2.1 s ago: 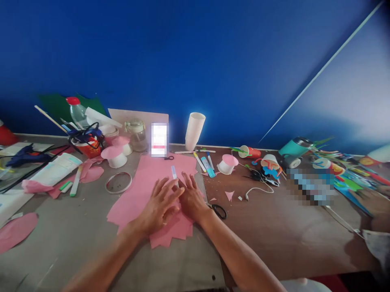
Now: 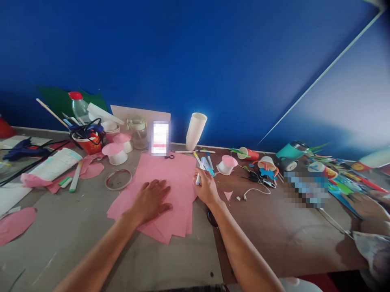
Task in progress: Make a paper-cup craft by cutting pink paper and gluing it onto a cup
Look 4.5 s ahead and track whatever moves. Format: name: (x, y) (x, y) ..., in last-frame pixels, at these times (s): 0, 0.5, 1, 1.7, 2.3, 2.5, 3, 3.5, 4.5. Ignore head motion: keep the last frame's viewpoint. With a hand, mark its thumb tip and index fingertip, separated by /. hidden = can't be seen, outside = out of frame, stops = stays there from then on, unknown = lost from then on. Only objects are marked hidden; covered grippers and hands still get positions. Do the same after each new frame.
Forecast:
white marker pen: (200, 173) (192, 175) (193, 175) (195, 175) (187, 184) (185, 187) (185, 188) (185, 189) (194, 188)
lavender marker cap: (202, 161) (193, 163) (193, 163) (196, 163) (174, 191) (171, 195) (172, 195) (171, 198) (190, 171)
left hand: (170, 204)/(172, 189) (174, 205)/(174, 196) (170, 205)/(175, 197) (170, 205)/(175, 197) (172, 195)/(172, 188) (172, 196)/(173, 197) (171, 197)/(172, 199) (166, 192)/(167, 195) (164, 188)/(165, 190)
right hand: (197, 178)/(192, 169) (193, 188)/(186, 175) (195, 186)/(186, 175) (191, 181)/(186, 173) (194, 174)/(184, 183) (182, 183)/(176, 191) (176, 189)/(172, 194) (175, 190)/(172, 195) (185, 183)/(183, 176)

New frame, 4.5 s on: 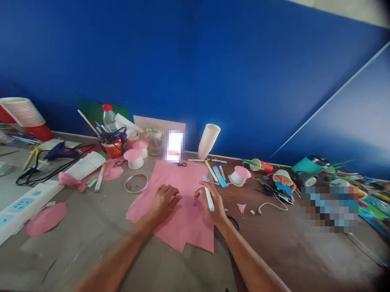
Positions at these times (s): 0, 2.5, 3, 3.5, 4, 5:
white marker pen: (208, 195) (150, 161) (201, 192) (213, 191) (223, 188) (209, 200)
white paper cup with pink top: (134, 158) (140, 154) (189, 198) (184, 192) (175, 187) (183, 191)
lavender marker cap: (205, 178) hidden (202, 172) (203, 178) (205, 184) (189, 205)
right hand: (200, 190)/(198, 183) (145, 161)/(146, 140) (186, 207)/(190, 175) (204, 191)/(206, 173) (232, 178)/(213, 184) (201, 197)/(195, 202)

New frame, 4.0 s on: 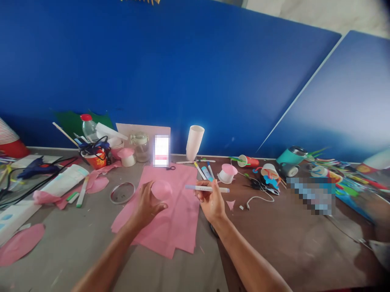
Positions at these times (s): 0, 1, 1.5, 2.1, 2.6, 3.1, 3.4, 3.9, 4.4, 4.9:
white marker pen: (207, 189) (195, 203) (194, 209) (222, 180) (193, 195) (203, 190) (194, 204) (189, 210) stops
white paper cup with pink top: (161, 193) (167, 197) stops
lavender marker cap: (190, 187) (175, 210) (173, 212) (144, 185) hidden hidden hidden hidden hidden hidden
left hand: (168, 202)/(155, 181) (179, 219)/(177, 206) (170, 210)/(168, 213) (140, 184)/(146, 181) (161, 211)/(161, 192) (169, 210)/(164, 194) (169, 210)/(166, 196) (169, 210)/(166, 199) stops
right hand: (215, 178)/(198, 186) (186, 201)/(181, 206) (183, 206)/(177, 212) (223, 174)/(216, 166) (185, 195)/(184, 186) (203, 185)/(192, 180) (186, 203)/(179, 199) (179, 208)/(173, 203) stops

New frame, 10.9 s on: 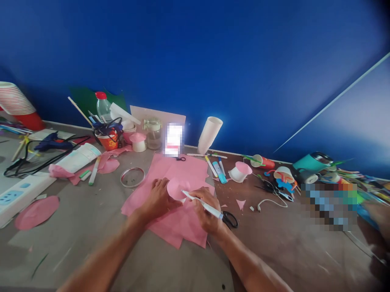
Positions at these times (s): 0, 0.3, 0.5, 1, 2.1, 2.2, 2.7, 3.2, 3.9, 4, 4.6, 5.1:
right hand: (196, 199)/(189, 197) (198, 202)/(191, 201) (193, 205)/(187, 204) (189, 204)/(183, 201) (190, 205)/(184, 203) (191, 205)/(185, 203) (194, 203)/(189, 201) (189, 202)/(184, 200) (196, 198)/(192, 196) (197, 198)/(192, 197) (194, 202)/(190, 201) (196, 198)/(192, 198)

